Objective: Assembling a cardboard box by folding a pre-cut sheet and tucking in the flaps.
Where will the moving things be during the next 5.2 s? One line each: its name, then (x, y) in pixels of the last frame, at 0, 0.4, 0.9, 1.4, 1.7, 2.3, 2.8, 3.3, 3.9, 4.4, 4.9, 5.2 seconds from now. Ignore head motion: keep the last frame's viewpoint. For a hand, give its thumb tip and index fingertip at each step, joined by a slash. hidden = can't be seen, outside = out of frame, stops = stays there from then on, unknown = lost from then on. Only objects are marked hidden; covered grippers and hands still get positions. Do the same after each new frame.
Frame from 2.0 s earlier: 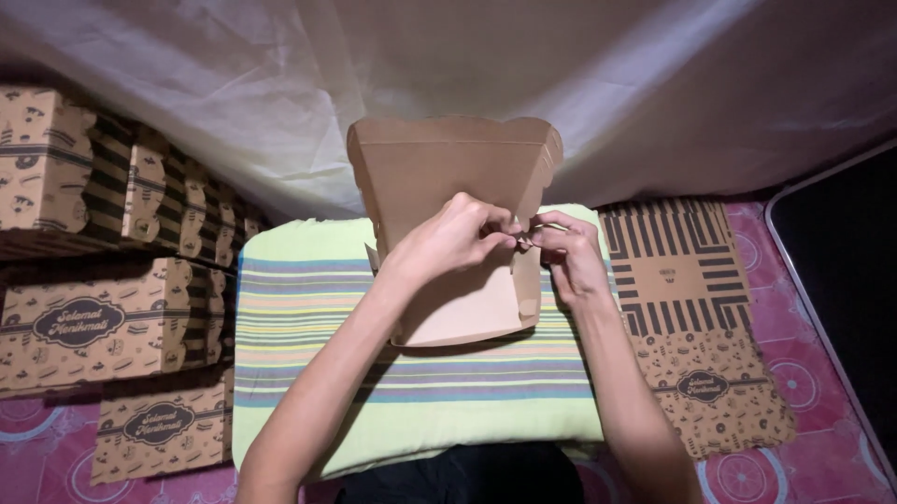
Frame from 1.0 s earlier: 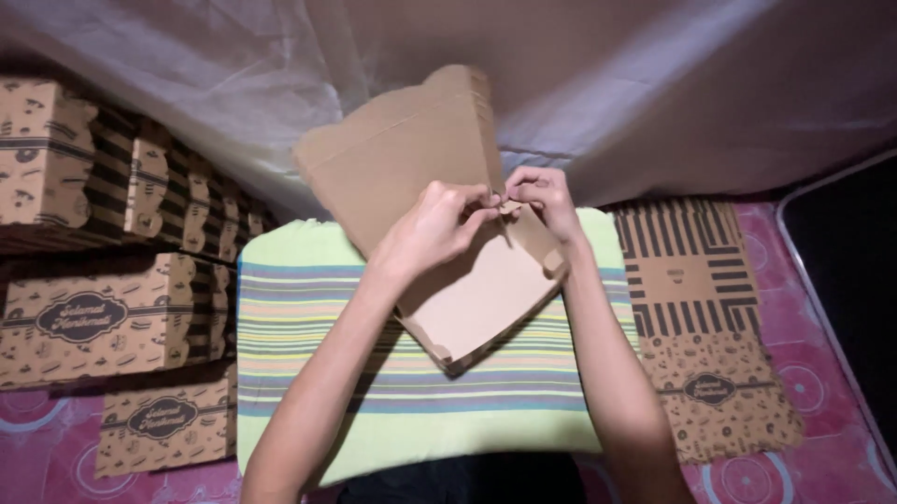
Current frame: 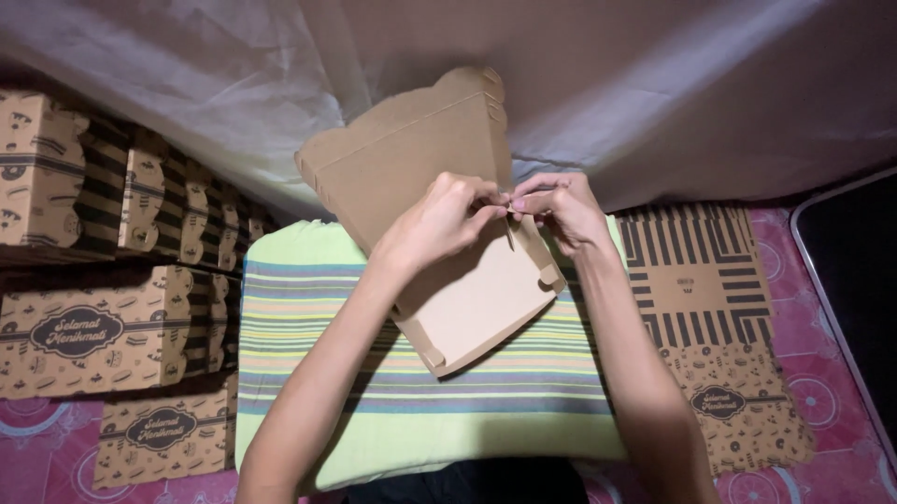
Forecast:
left hand: (495, 213)/(498, 213) (494, 211)/(502, 212) (489, 208)/(496, 209) (486, 205)/(494, 206) (488, 206)/(493, 205) (485, 202)/(488, 204) (483, 205)/(488, 207) (494, 208)/(490, 212) (493, 223)/(525, 169) (489, 207)/(486, 224) (491, 216)/(493, 227) (492, 213)/(495, 226)
right hand: (518, 202)/(514, 191) (516, 205)/(512, 191) (515, 201)/(514, 187) (509, 209)/(509, 189) (506, 210)/(505, 189) (507, 215)/(506, 194) (501, 214)/(504, 191) (503, 218)/(507, 193) (501, 215)/(505, 191) (501, 210)/(514, 185) (500, 218)/(512, 215) (509, 219)/(523, 216)

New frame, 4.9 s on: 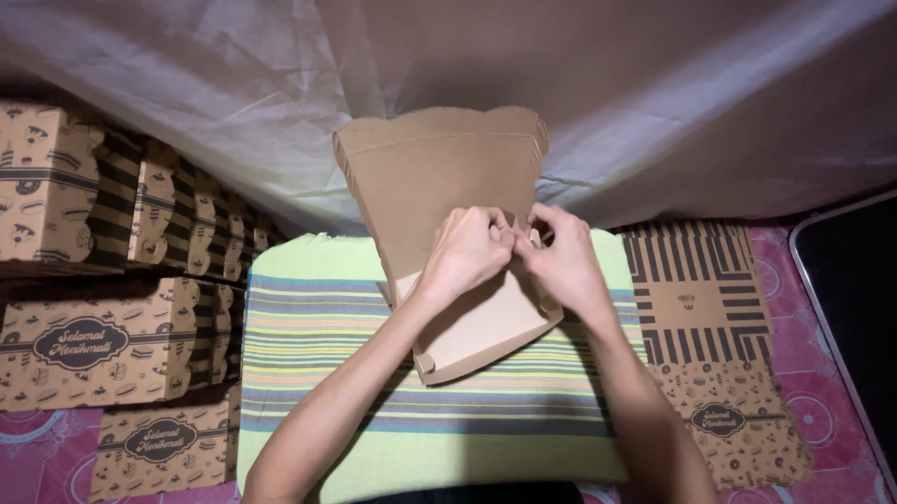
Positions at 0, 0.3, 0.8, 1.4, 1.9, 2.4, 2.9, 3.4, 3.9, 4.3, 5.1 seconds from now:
brown cardboard box with striped sides: (454, 242) (451, 244) (449, 242) (448, 246) (454, 249) (457, 249) (457, 252) (460, 253) (467, 252) (462, 249) (472, 263)
left hand: (501, 238)/(501, 248) (502, 235)/(504, 248) (499, 238)/(499, 245) (498, 238)/(500, 252) (496, 244)/(493, 257) (497, 247)/(491, 260) (492, 241)/(498, 263) (498, 241)/(498, 261) (498, 241)/(493, 254) (506, 245)/(508, 265) (506, 252)/(497, 264)
right hand: (510, 240)/(521, 237) (519, 241)/(533, 239) (512, 248)/(525, 251) (515, 254)/(530, 258) (512, 245)/(528, 240) (519, 240)/(524, 241) (522, 246)/(526, 247) (522, 243)/(526, 247) (523, 235)/(535, 249) (519, 234)/(531, 239) (520, 240)/(526, 255)

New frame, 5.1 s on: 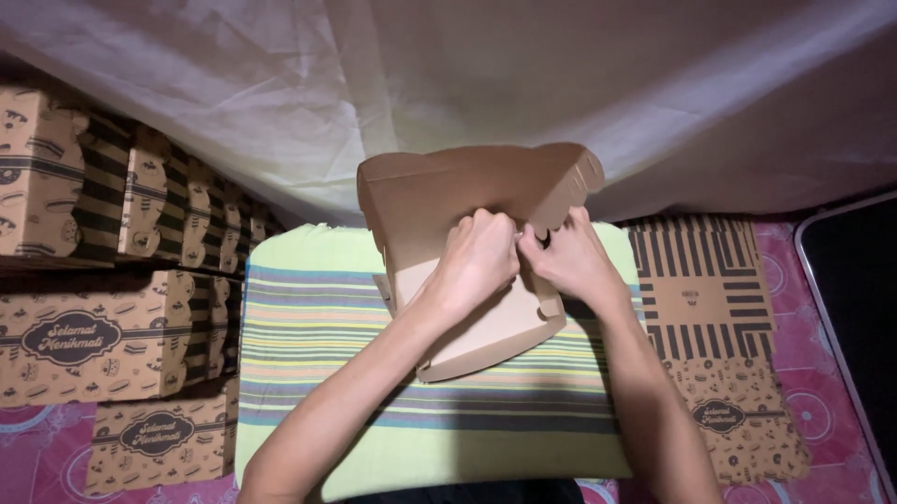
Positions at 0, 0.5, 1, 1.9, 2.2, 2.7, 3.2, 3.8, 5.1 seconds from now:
brown cardboard box with striped sides: (478, 255) (475, 251) (482, 255) (459, 246) (468, 283) (454, 284) (466, 299) (476, 304) (484, 299)
left hand: (514, 244)/(504, 255) (510, 236)/(505, 248) (509, 241)/(497, 256) (370, 309)/(364, 285) (367, 318)/(380, 295) (366, 324)/(375, 309) (383, 339)/(383, 313) (388, 337)/(381, 318) (394, 343)/(389, 327)
right hand: (529, 231)/(535, 247) (529, 234)/(531, 244) (527, 240)/(546, 222) (509, 230)/(521, 242) (498, 300)/(528, 295) (397, 323)/(369, 300) (408, 333)/(405, 341) (411, 336)/(399, 308) (412, 317)/(405, 312)

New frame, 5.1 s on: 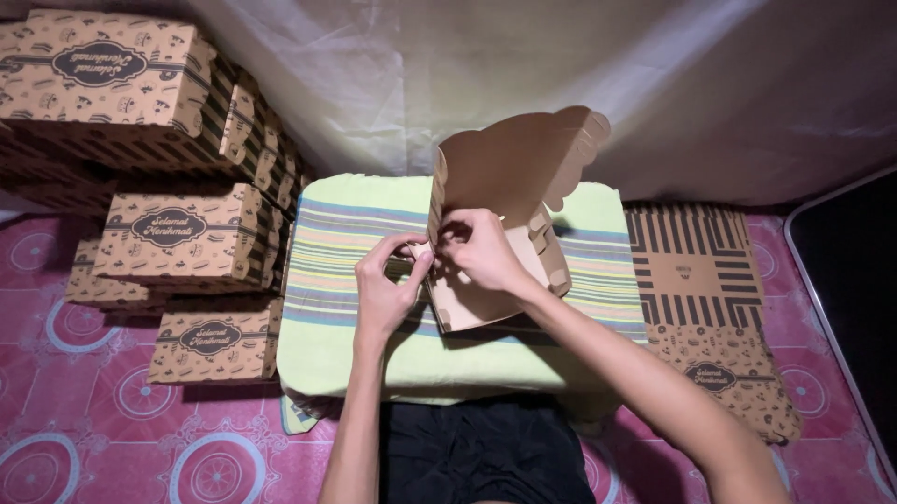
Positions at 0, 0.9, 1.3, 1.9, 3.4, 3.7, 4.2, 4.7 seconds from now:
brown cardboard box with striped sides: (506, 224) (500, 226) (499, 226) (500, 224) (498, 226) (495, 227) (488, 227) (483, 193)
left hand: (431, 254)/(427, 240) (431, 261)/(431, 219) (430, 261)/(429, 218) (435, 261)/(430, 221) (430, 252)/(438, 219) (425, 259)/(423, 210) (415, 257)/(427, 220) (460, 268)/(462, 294)
right hand: (443, 245)/(438, 239) (437, 247)/(426, 239) (439, 249)/(431, 240) (439, 245)/(430, 240) (442, 253)/(429, 240) (441, 249)/(427, 243) (517, 241)/(507, 236) (528, 271)/(586, 219)

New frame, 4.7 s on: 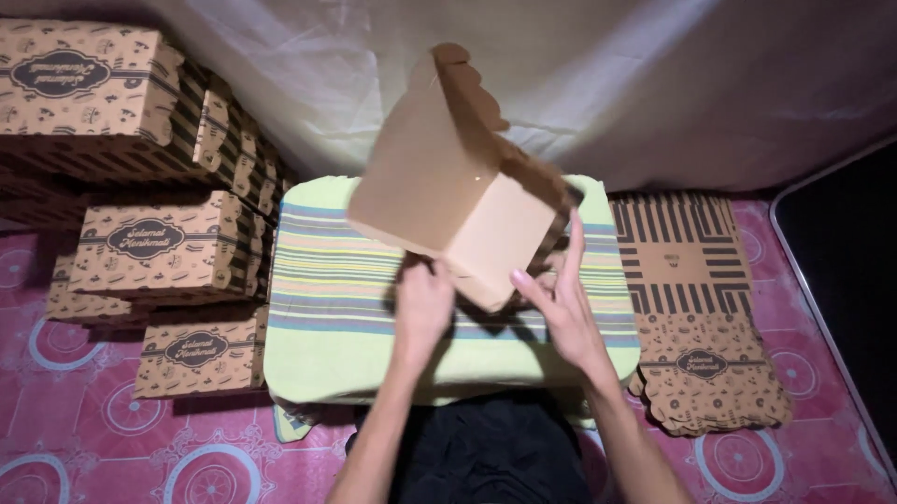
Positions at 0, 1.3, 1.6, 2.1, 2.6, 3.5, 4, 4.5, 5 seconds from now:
brown cardboard box with striped sides: (465, 189) (489, 248) stops
left hand: (445, 266)/(450, 291) (405, 350)/(414, 329) (416, 346)/(419, 335) (435, 333)/(433, 325) (457, 331)/(450, 328) (458, 311)/(445, 305) (389, 340)/(420, 325) (412, 327)/(434, 314) (424, 322)/(433, 294)
right hand: (512, 268)/(571, 212) (544, 355)/(529, 315) (546, 344)/(534, 313) (529, 342)/(526, 315) (540, 323)/(528, 313) (525, 300)/(527, 290) (568, 323)/(559, 326) (563, 318)/(543, 316) (546, 324)/(536, 297)

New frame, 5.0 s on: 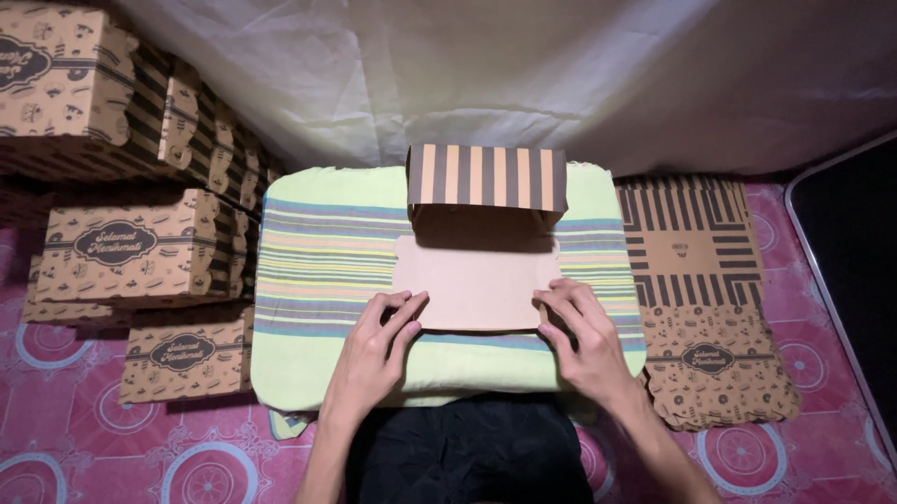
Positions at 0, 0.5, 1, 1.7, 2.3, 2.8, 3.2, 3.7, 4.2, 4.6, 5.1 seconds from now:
left hand: (415, 324)/(425, 295) (415, 327)/(417, 288) (405, 321)/(386, 271) (418, 310)/(401, 263) (419, 306)/(412, 291) (413, 301)/(407, 294) (418, 303)/(409, 283) (414, 300)/(411, 285) (424, 310)/(428, 299) (430, 314)/(428, 309) (444, 321)/(441, 314)
right hand: (545, 324)/(535, 295) (450, 339)/(418, 308) (449, 342)/(421, 312) (445, 325)/(421, 315) (462, 321)/(425, 318) (457, 327)/(425, 306) (457, 327)/(424, 312) (459, 327)/(428, 314) (439, 310)/(434, 324) (442, 312)/(443, 325) (457, 315)/(457, 332)

